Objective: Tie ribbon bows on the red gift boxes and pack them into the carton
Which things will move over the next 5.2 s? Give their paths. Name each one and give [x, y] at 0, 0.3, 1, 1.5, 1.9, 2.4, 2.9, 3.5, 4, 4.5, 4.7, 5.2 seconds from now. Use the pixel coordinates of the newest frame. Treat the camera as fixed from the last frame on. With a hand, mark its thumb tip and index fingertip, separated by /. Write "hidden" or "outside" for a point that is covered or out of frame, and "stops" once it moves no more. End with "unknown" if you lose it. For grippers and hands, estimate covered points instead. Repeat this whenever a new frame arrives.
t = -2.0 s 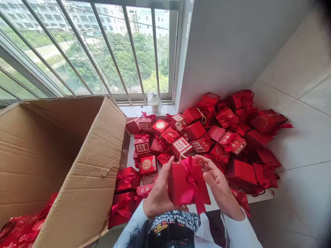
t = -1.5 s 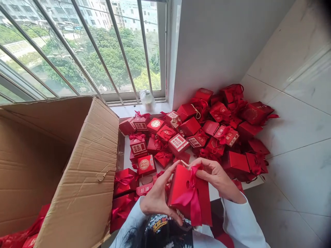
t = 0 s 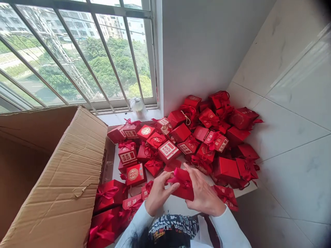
red gift box with ribbon bow and cream cord handle: [182, 184] [182, 189] [182, 189] [184, 189] [186, 189] [186, 189] [186, 189] [184, 188] [183, 188] [184, 188] [184, 188] [187, 189]
left hand: [181, 184]/[177, 183] [180, 187]/[180, 189] [180, 187]/[177, 190] [180, 186]/[180, 180] [185, 188]/[186, 189] [185, 188]/[185, 187] [185, 187]/[186, 188] [177, 179]/[178, 179] [179, 182]/[176, 183] [178, 181]/[176, 181] [178, 181]/[177, 182] [185, 187]/[186, 187]
right hand: [190, 199]/[185, 165] [189, 201]/[181, 175] [184, 184]/[183, 186] [192, 188]/[191, 184] [192, 187]/[191, 189] [194, 182]/[193, 181] [190, 193]/[189, 197] [195, 187]/[197, 182] [191, 186]/[190, 187] [192, 186]/[190, 188] [192, 186]/[190, 188] [193, 194]/[196, 197]

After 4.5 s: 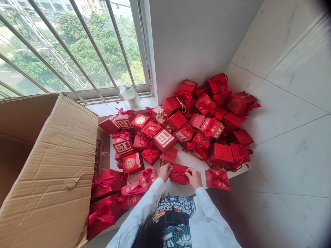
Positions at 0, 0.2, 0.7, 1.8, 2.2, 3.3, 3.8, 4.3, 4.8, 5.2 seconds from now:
left hand: [174, 168]/[172, 168] [173, 167]/[172, 168] [181, 173]/[181, 172] [183, 171]/[181, 173] [182, 173]/[180, 173] [177, 166]/[175, 167] [178, 171]/[176, 169] [176, 169]/[173, 171] [175, 178]/[173, 178] [176, 180]/[173, 179]
right hand: [186, 171]/[185, 173] [187, 171]/[185, 173] [188, 178]/[191, 181] [187, 173]/[187, 173] [185, 166]/[185, 169] [184, 171]/[187, 171] [183, 171]/[183, 169] [180, 169]/[181, 171] stops

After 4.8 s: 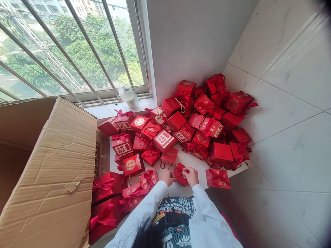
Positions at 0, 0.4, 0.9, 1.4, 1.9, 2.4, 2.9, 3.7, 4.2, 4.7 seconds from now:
left hand: [176, 178]/[174, 178] [177, 181]/[174, 179] [182, 171]/[179, 174] [181, 174]/[180, 174] [183, 173]/[181, 174] [182, 175]/[181, 175] [183, 174]/[181, 175] [183, 173]/[180, 176] [183, 172]/[179, 174] [177, 176]/[175, 173]
right hand: [181, 168]/[181, 170] [180, 168]/[180, 170] [186, 172]/[183, 169] [187, 171]/[184, 168] [186, 182]/[187, 183] [185, 183]/[183, 185] [188, 173]/[190, 176] [187, 170]/[189, 177] stops

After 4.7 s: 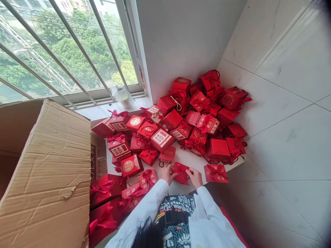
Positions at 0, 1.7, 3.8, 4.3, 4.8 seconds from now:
left hand: [176, 174]/[174, 172] [161, 188]/[162, 186] unknown
right hand: [185, 169]/[187, 175] [182, 181]/[182, 160] unknown

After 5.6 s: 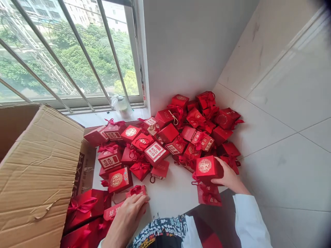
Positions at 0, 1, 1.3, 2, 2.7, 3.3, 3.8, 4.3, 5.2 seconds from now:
red gift box with ribbon bow, gold emblem and red cord handle: [209, 169] [162, 193] [156, 189] [164, 204] [159, 209] [154, 153] [153, 154] [154, 155] [151, 158]
left hand: [147, 202]/[151, 202] [148, 236]/[137, 176] [153, 214]/[136, 175] outside/[139, 184] [146, 244]/[143, 188] [146, 162]/[142, 140] [147, 150]/[148, 145] [145, 146]/[150, 146] [141, 144]/[139, 146]

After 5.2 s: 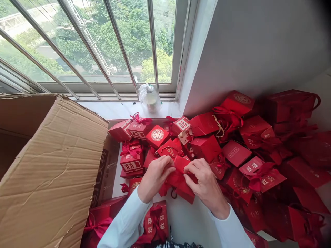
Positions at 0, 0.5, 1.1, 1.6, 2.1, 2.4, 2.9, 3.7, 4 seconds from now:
red gift box with ribbon bow, gold emblem and red cord handle: [179, 175] [184, 176] [188, 179] [186, 176] [188, 177] [188, 177] [186, 178] [183, 177] [182, 178]
left hand: [174, 167]/[172, 171] [181, 172]/[184, 170] [188, 175]/[186, 175] [190, 174]/[187, 175] [190, 175]/[187, 176] [190, 175]/[188, 176] [187, 176]/[190, 166] [177, 170]/[173, 169] [177, 170]/[174, 166]
right hand: [188, 173]/[185, 176] [195, 178]/[193, 171] [193, 185]/[193, 177] [185, 192]/[178, 188] [196, 184]/[199, 176] [197, 168]/[199, 172] [197, 167]/[198, 172] [200, 168]/[202, 166] [191, 174]/[187, 173]

